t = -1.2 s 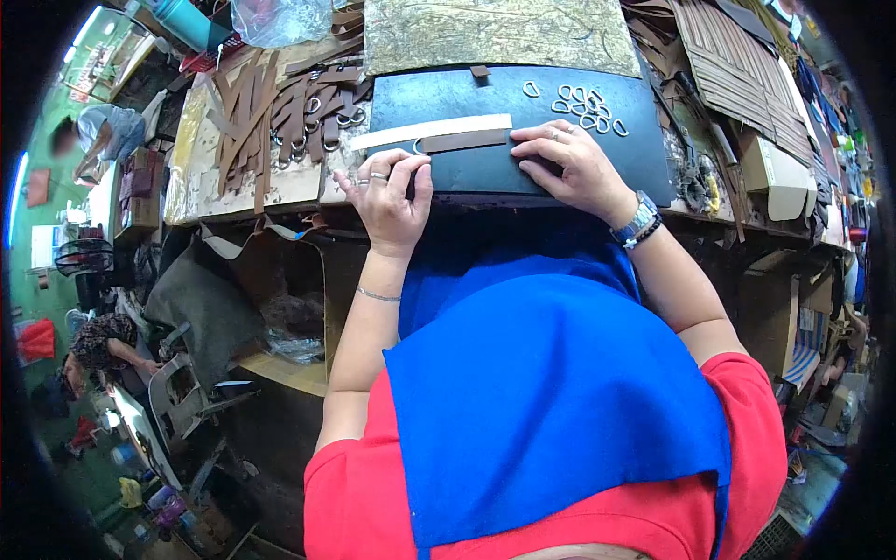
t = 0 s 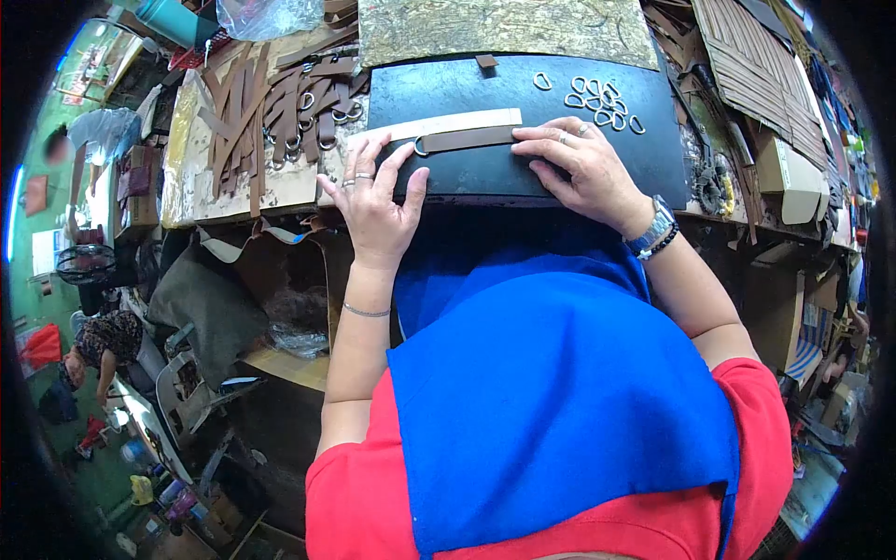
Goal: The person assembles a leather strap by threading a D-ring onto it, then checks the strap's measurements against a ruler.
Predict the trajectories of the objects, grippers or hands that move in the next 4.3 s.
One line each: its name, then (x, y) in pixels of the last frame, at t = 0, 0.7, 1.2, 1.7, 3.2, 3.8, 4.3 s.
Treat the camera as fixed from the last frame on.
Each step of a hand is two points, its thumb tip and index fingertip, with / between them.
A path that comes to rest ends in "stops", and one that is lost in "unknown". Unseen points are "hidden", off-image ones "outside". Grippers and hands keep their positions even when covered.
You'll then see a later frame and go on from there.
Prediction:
brown leather strap with D-ring: (468, 139) (464, 140) (460, 142) (468, 140) (339, 86) stops
flat pale ruler: (437, 125) (437, 125) (444, 122) (435, 121) (266, 68) (252, 80) (192, 159)
left hand: (424, 172)/(409, 149) (420, 170)/(404, 148) (421, 157)/(412, 145) (422, 160)/(422, 146) (246, 78)/(247, 78) (229, 92)/(234, 91) (190, 172)/(185, 175)
right hand: (536, 168)/(523, 153) (534, 168)/(519, 149) (508, 147)/(510, 132) (514, 131)/(513, 116) (510, 136)/(514, 130) stops

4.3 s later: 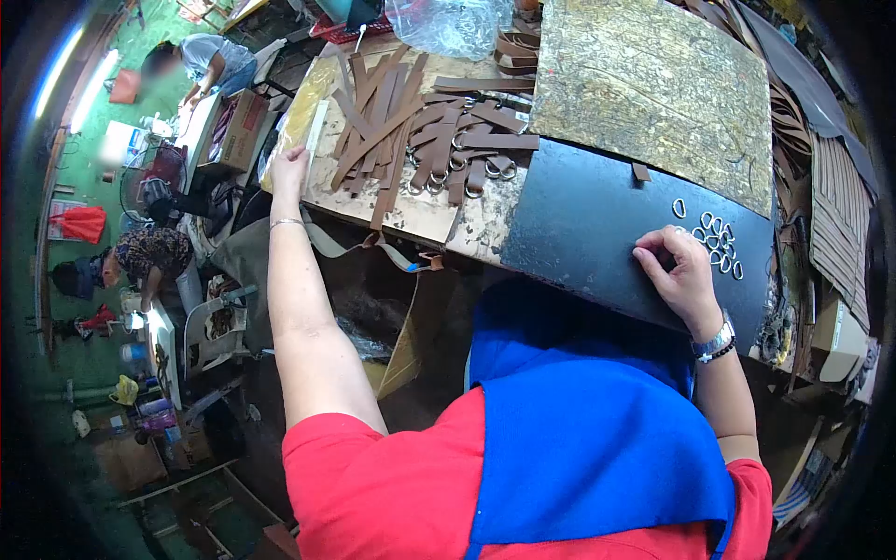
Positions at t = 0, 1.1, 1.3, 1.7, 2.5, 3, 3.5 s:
flat pale ruler: (314, 136) (372, 1) outside outside hidden hidden hidden
worn yellowish board: (655, 92) (655, 92) (655, 92) (655, 92) (655, 92) (665, 96) (682, 103)
left hand: (308, 148)/(301, 147) (375, 1)/(369, 3) outside outside (523, 138)/(521, 132) (568, 235)/(564, 222) (512, 151)/(495, 124)
right hand: (641, 255)/(645, 249) (639, 254)/(646, 250) (638, 254)/(645, 250) (639, 256)/(647, 249) (638, 254)/(644, 250) (653, 175)/(651, 168) (648, 212)/(653, 202)

